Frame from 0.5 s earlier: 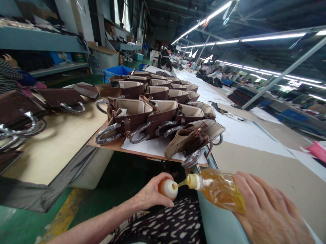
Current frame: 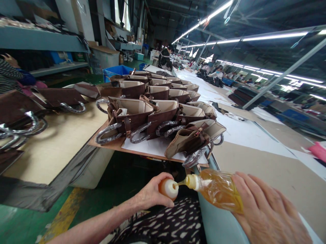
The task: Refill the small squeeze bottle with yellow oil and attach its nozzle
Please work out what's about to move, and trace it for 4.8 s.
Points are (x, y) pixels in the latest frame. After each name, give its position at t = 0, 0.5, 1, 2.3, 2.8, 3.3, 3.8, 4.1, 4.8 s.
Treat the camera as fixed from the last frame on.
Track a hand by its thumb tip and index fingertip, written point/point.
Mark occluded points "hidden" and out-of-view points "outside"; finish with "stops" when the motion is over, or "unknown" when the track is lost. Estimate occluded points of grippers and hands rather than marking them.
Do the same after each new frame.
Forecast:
right hand: (237, 198)/(232, 180) (238, 199)/(231, 181) (239, 199)/(231, 182) (240, 202)/(229, 183) (241, 205)/(230, 183) (241, 201)/(229, 183) (234, 200)/(228, 183) (240, 203)/(229, 184) (241, 202)/(231, 185)

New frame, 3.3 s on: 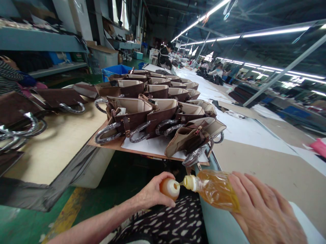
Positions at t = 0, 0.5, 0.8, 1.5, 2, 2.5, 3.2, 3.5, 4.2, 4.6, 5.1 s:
right hand: (241, 199)/(228, 181) (234, 198)/(228, 181) (240, 201)/(229, 182) (241, 200)/(231, 183) (237, 198)/(229, 182) (242, 201)/(231, 185) (240, 202)/(229, 184) (243, 204)/(230, 184) stops

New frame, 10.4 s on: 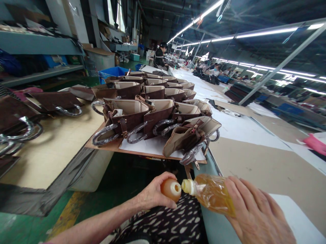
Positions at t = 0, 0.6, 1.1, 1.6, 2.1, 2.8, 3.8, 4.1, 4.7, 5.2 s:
right hand: (235, 200)/(226, 184) (234, 201)/(225, 185) (232, 202)/(226, 186) (234, 202)/(226, 186) (233, 203)/(226, 187) (233, 203)/(226, 187) (231, 204)/(224, 187) (232, 204)/(223, 188) (234, 204)/(225, 188) (236, 207)/(225, 189)

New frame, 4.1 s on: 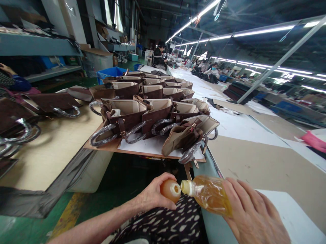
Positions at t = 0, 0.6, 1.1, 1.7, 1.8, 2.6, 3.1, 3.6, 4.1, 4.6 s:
right hand: (230, 201)/(221, 186) (231, 201)/(223, 185) (234, 204)/(223, 186) (232, 201)/(223, 186) (233, 200)/(223, 185) (232, 201)/(223, 186) (235, 204)/(226, 188) (233, 203)/(225, 189) (230, 205)/(224, 189) (229, 208)/(225, 190)

